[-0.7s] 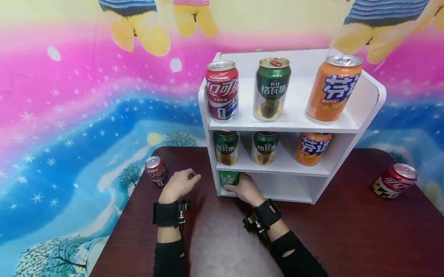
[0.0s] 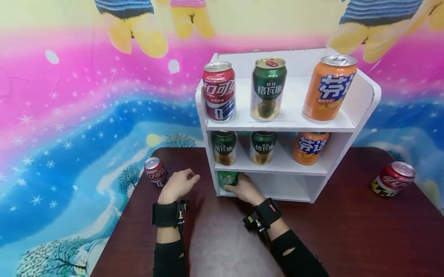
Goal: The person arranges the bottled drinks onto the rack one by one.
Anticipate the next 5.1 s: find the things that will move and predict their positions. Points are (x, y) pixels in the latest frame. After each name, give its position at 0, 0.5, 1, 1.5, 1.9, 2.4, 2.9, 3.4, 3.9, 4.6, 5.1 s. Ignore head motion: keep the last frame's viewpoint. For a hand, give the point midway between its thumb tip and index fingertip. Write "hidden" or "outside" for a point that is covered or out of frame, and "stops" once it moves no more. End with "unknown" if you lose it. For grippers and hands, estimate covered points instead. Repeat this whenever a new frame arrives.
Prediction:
red and blue Coca-Cola can: (157, 172) (157, 172) (157, 172) (157, 172) (157, 172) (158, 171) (157, 172) (159, 172) (161, 169) (186, 192) (206, 206)
left hand: (200, 178) (199, 176) (194, 171) (184, 163) (175, 160) (157, 159) (157, 162) (158, 164) (161, 159) (189, 183) (212, 198)
right hand: (229, 180) (249, 186) (273, 197) (290, 203) stops

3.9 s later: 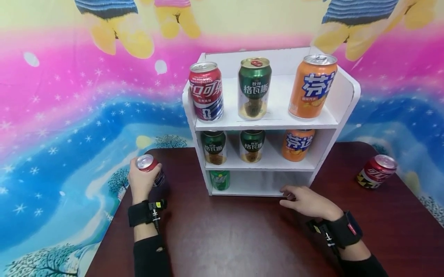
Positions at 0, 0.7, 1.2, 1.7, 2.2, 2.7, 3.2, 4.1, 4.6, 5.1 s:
red and blue Coca-Cola can: (151, 171) (177, 193) (197, 206) (222, 200) (245, 198) (255, 188) (253, 184) (252, 182) stops
left hand: (151, 161) (181, 184) (203, 198) (229, 192) (251, 190) (260, 181) (261, 176) (256, 170) (256, 170) (253, 176)

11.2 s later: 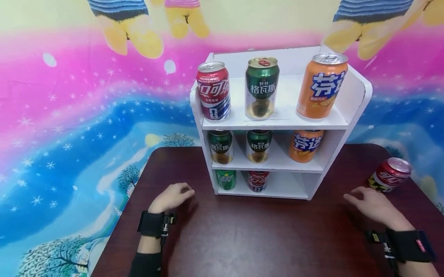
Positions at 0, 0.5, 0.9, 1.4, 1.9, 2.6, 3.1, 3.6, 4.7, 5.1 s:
red and yellow Coca-Cola can: (389, 175) (389, 176) (388, 175) (386, 177) (368, 179) (345, 194) (321, 201) (298, 193) (290, 186) (291, 183)
left hand: (196, 194) (197, 187) stops
right hand: (352, 196) (394, 184) (399, 170) (395, 170) (371, 172) (343, 189) (319, 196) (298, 187) (293, 177) (291, 176)

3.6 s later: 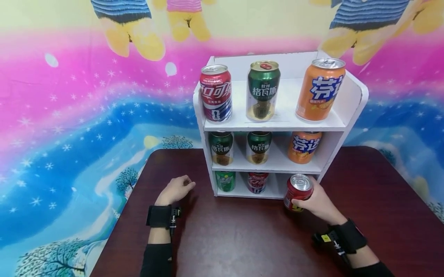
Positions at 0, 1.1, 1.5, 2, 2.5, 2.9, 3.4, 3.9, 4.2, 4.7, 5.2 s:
red and yellow Coca-Cola can: (298, 193) (290, 186) (290, 184) (289, 183) stops
right hand: (297, 188) (292, 178) (290, 177) stops

